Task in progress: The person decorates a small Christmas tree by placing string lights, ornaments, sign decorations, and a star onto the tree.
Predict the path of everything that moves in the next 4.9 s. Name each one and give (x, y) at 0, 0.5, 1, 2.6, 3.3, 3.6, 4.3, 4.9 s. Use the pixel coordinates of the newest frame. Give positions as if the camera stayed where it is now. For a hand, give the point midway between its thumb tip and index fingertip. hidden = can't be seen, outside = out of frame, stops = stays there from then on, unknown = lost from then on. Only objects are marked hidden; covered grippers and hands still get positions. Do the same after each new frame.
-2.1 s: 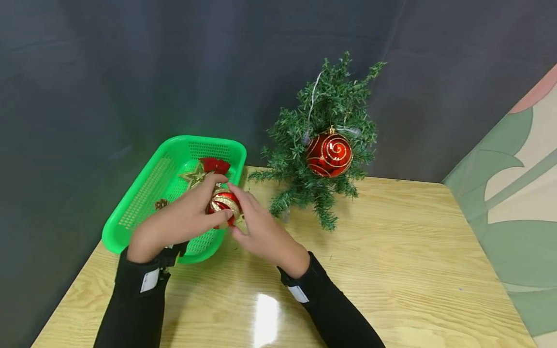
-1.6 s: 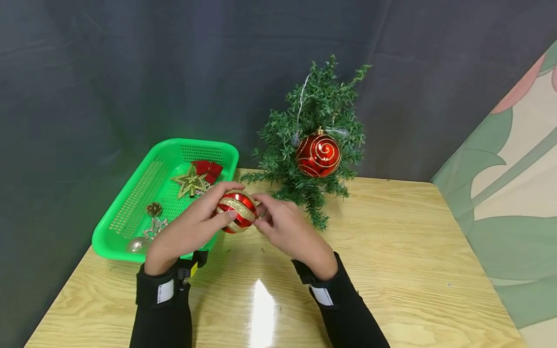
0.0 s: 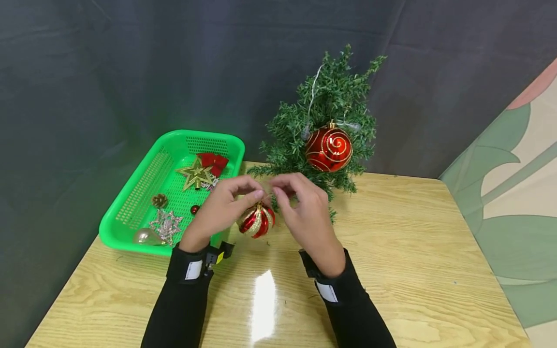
red and gold striped ball ornament: (257, 219) (259, 193) (263, 183) (256, 193) stops
small green Christmas tree: (325, 131) (325, 131) (325, 131) (325, 131) (319, 144) (311, 145) (311, 145) (324, 143)
left hand: (271, 195) (272, 164) (276, 158) (309, 230) (321, 206) (310, 204) (300, 205) (305, 205)
right hand: (278, 186) (284, 168) (288, 157) unknown

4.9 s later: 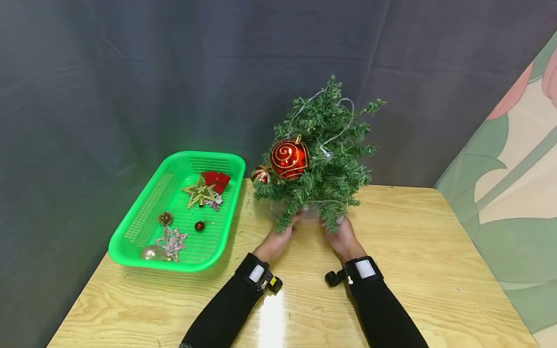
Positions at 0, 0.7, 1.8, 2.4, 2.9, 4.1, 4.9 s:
left hand: (305, 215) (307, 211) (218, 211) (172, 243) unknown

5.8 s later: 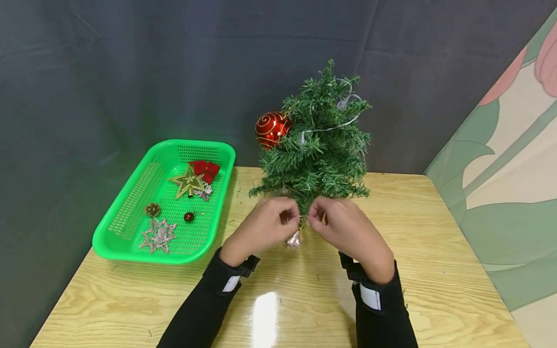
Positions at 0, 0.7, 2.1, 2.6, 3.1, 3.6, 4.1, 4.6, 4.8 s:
champagne teardrop ornament: (294, 239) (305, 230) hidden (309, 230) stops
small red ball ornament: (189, 217) (189, 217) hidden hidden hidden (207, 201) (239, 205) (266, 203) (281, 212)
left hand: (303, 222) (301, 213) (245, 207) (208, 207) unknown
right hand: (317, 219) (319, 209) (269, 225) (206, 207) (205, 204) (221, 201) (272, 197) (306, 195) (314, 194)

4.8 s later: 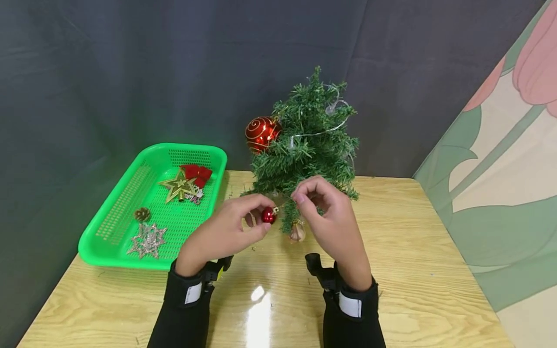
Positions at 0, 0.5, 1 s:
small red ball ornament: (269, 216) (289, 212) (343, 149)
left hand: (281, 218) (300, 191) (341, 126)
right hand: (301, 198) (312, 184) (369, 122)

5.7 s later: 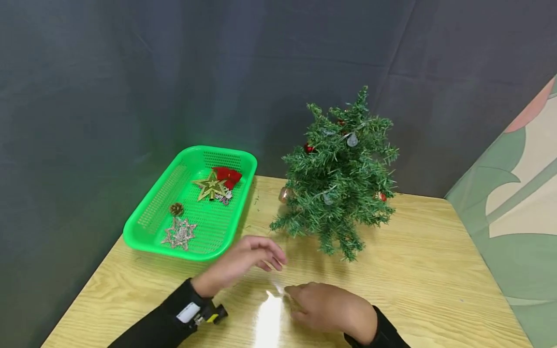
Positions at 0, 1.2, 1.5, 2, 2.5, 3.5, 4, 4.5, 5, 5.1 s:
small pine cone ornament: (177, 209) (197, 198) (203, 195) (234, 217) (277, 274) (302, 263) (312, 239) (311, 234) hidden hidden

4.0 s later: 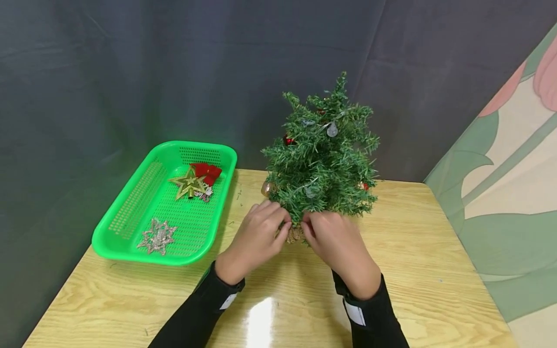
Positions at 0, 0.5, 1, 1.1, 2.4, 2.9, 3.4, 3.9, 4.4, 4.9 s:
left hand: (295, 224) (298, 215) (299, 212) (299, 214) (272, 214) (190, 208) (168, 217) (166, 224) (168, 222) (172, 213)
right hand: (316, 229) (319, 223) (319, 220) (317, 222) (309, 223) (249, 247) (174, 223) (179, 248) (181, 246) (174, 232)

